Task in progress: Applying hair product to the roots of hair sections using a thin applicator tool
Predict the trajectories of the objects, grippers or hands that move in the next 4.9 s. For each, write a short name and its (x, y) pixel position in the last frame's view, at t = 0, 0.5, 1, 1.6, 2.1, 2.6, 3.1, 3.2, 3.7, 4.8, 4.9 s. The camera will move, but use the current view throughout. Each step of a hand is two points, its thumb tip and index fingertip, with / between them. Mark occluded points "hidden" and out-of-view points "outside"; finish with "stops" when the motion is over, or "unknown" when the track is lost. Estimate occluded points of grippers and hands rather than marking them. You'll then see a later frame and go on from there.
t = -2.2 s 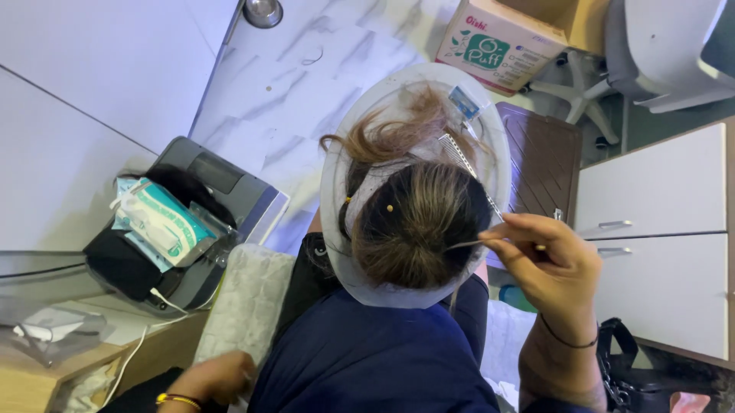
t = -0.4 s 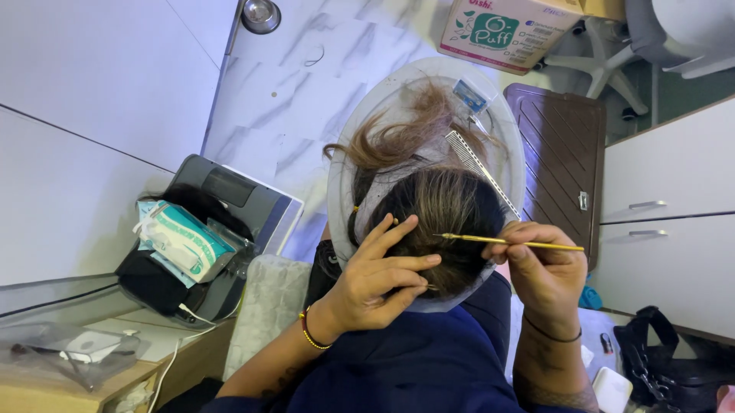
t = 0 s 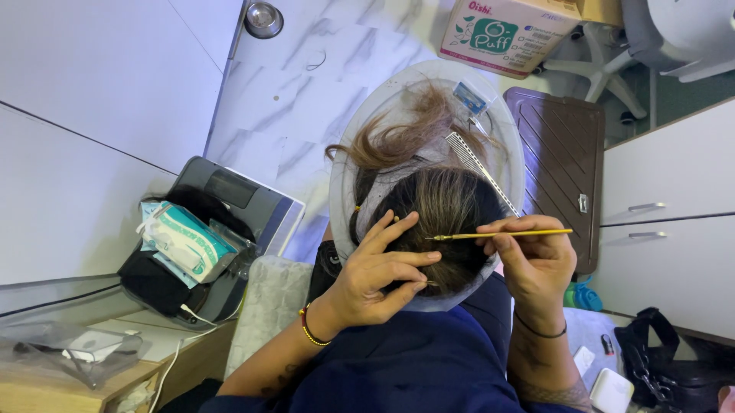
thin yellow-handled needle tool: (503, 234) (502, 238) (492, 219) (485, 227) (486, 225) (493, 226) (488, 231) (488, 229) (499, 222) (496, 226) (492, 221)
small bunch of hair strands: (431, 283) (431, 282) (431, 283) (418, 240) (415, 240) (419, 238) (415, 240) (416, 240) hidden (416, 270) (416, 270)
left hand: (427, 282)/(426, 282) (426, 282)/(426, 282) (427, 281)/(426, 282) (412, 242)/(406, 238) (401, 235)/(399, 238) (406, 237)/(406, 240) (400, 236)/(399, 241) (400, 237)/(400, 241) (406, 238)/(405, 241) (413, 270)/(408, 274) (413, 270)/(408, 274)
right hand: (498, 236)/(511, 230) (492, 241)/(512, 234) (493, 217)/(505, 212) (489, 226)/(501, 217) (487, 224)/(501, 217) (497, 227)/(512, 218) (490, 233)/(505, 224) (490, 231)/(505, 222) (501, 225)/(517, 218) (498, 228)/(515, 219) (498, 222)/(511, 214)

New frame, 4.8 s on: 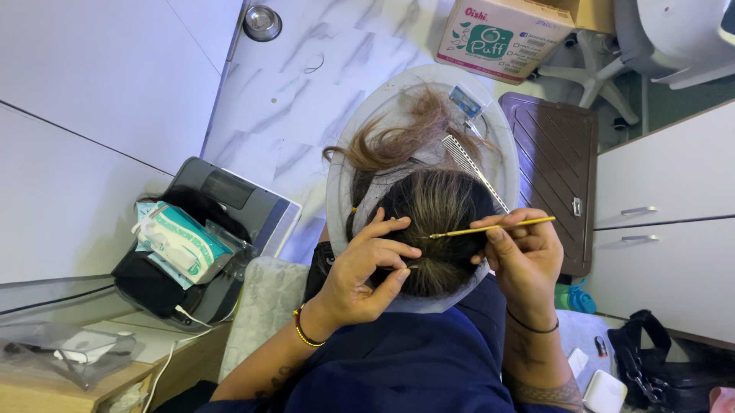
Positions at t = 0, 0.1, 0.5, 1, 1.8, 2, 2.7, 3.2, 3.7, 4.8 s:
thin yellow-handled needle tool: (491, 227) (487, 222) (479, 225) (482, 225) (486, 233) (492, 235) (485, 169) (500, 232) (495, 231) (484, 225)
small bunch of hair strands: (412, 268) (412, 268) (406, 257) (410, 240) (414, 244) (415, 241) hidden hidden hidden (416, 244)
left hand: (409, 268)/(404, 272) (409, 269)/(404, 272) (402, 260)/(395, 261) (402, 239)/(397, 240) (400, 238)/(398, 243) (400, 237)/(397, 242) (423, 279)/(423, 280) (425, 279)/(422, 284) (431, 280)/(426, 281) (410, 250)/(403, 247)
right hand: (494, 228)/(510, 220) (493, 223)/(506, 215) (483, 223)/(494, 217) (486, 223)/(496, 215) (490, 232)/(504, 225) (496, 231)/(510, 228) (483, 166)/(500, 169) (503, 235)/(519, 228) (496, 233)/(515, 223) (488, 225)/(496, 217)

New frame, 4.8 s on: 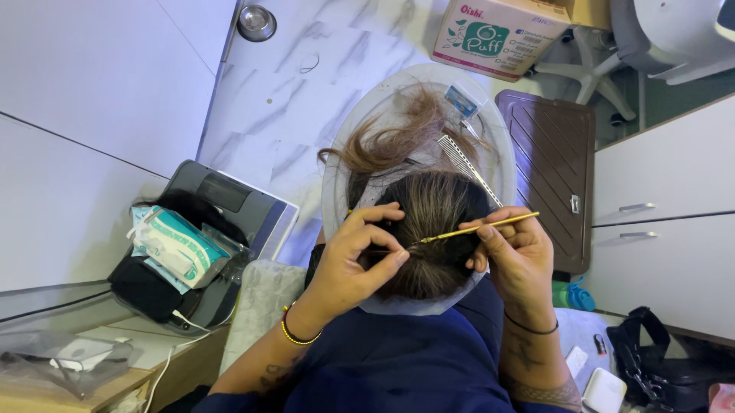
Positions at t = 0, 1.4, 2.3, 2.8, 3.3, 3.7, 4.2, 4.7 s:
thin yellow-handled needle tool: (480, 227) (488, 228) (493, 193) (504, 228) (493, 234) (484, 224) stops
left hand: (405, 255)/(398, 251) (393, 238)/(393, 243) (398, 265)/(397, 266) (426, 285)/(421, 289) (426, 286)/(420, 289) (427, 284)/(420, 289) (408, 246)/(401, 244) (402, 245)/(400, 247)
right hand: (484, 228)/(492, 219) (493, 226)/(503, 221) (493, 190)/(507, 191) (515, 226)/(522, 221) (493, 239)/(509, 233) (489, 223)/(498, 218) (484, 230)/(497, 219) (484, 229)/(497, 220)

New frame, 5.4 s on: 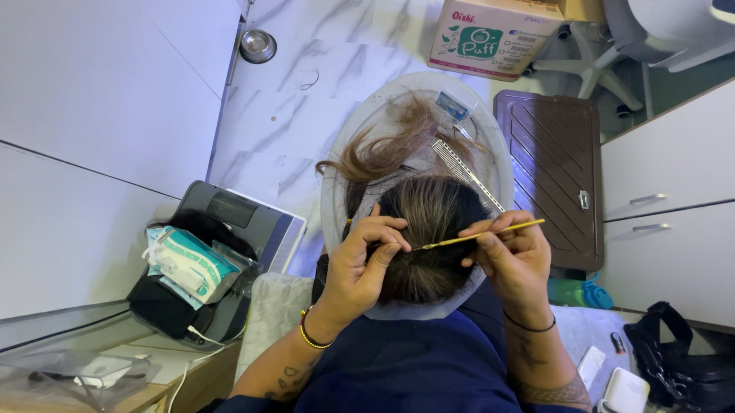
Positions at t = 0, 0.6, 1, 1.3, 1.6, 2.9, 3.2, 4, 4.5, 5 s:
thin yellow-handled needle tool: (483, 234) (485, 196) (513, 192) (490, 235) (488, 233) (477, 223) (477, 224) (479, 230) (491, 225) (518, 210)
left hand: (396, 242)/(395, 248) (395, 261)/(395, 265) (423, 286)/(420, 291) (424, 285)/(421, 291) (424, 285)/(421, 291) (400, 244)/(395, 241) (392, 241)/(389, 243) (399, 242)/(397, 249) (399, 242)/(397, 247) (417, 284)/(415, 287)
right hand: (484, 236)/(498, 228) (482, 194)/(499, 194) (518, 194)/(520, 197) (491, 239)/(508, 232) (487, 237)/(505, 230) (476, 227)/(490, 213) (476, 228)/(490, 214) (479, 232)/(493, 221) (491, 223)/(507, 219) (524, 209)/(528, 209)

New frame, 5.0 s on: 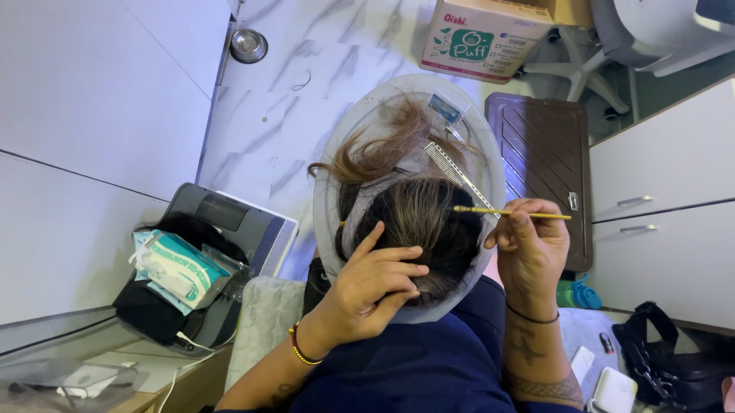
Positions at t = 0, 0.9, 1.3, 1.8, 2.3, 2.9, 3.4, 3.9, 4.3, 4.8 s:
thin yellow-handled needle tool: (512, 213) (486, 239) (484, 241) (472, 230) (471, 232) (471, 233) (478, 233) (481, 232) (482, 206) (513, 206)
left hand: (412, 290)/(410, 293) (425, 288)/(421, 289) (425, 289)/(420, 290) (422, 288)/(418, 289) (394, 249)/(387, 248) (384, 247)/(384, 252) (394, 249)/(393, 254) (394, 249)/(392, 254) (395, 264)/(391, 267) (420, 297)/(415, 302)
right hand: (519, 213)/(522, 213) (484, 243)/(503, 233) (481, 243)/(500, 236) (472, 230)/(485, 222) (473, 233)/(484, 223) (474, 234)/(487, 224) (481, 232)/(494, 224) (485, 231)/(498, 227) (483, 203)/(495, 201) (516, 209)/(522, 209)

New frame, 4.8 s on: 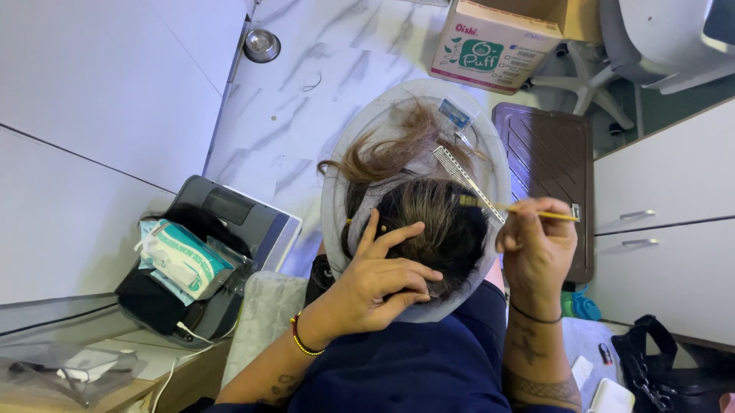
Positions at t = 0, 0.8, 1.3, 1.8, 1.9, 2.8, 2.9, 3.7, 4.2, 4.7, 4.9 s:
thin yellow-handled needle tool: (519, 210) (489, 243) (474, 235) (476, 237) (475, 236) (485, 237) (483, 238) (488, 216) (512, 180) (489, 240) (490, 241)
left hand: (426, 293)/(421, 298) (427, 292)/(422, 295) (428, 294)/(423, 294) (403, 249)/(398, 247) (401, 250)/(397, 250) (407, 246)/(404, 252) (406, 247)/(403, 252) (404, 256)/(400, 259) (425, 287)/(418, 292) (430, 287)/(423, 289) (432, 287)/(424, 289)
right hand: (521, 213)/(527, 213) (489, 248)/(506, 243) (480, 234)/(490, 229) (480, 235)/(491, 227) (480, 235)/(491, 227) (489, 234)/(501, 228) (487, 235)/(500, 229) (491, 213)/(506, 211) (516, 181)/(526, 186) (492, 242)/(509, 232) (491, 242)/(509, 234)

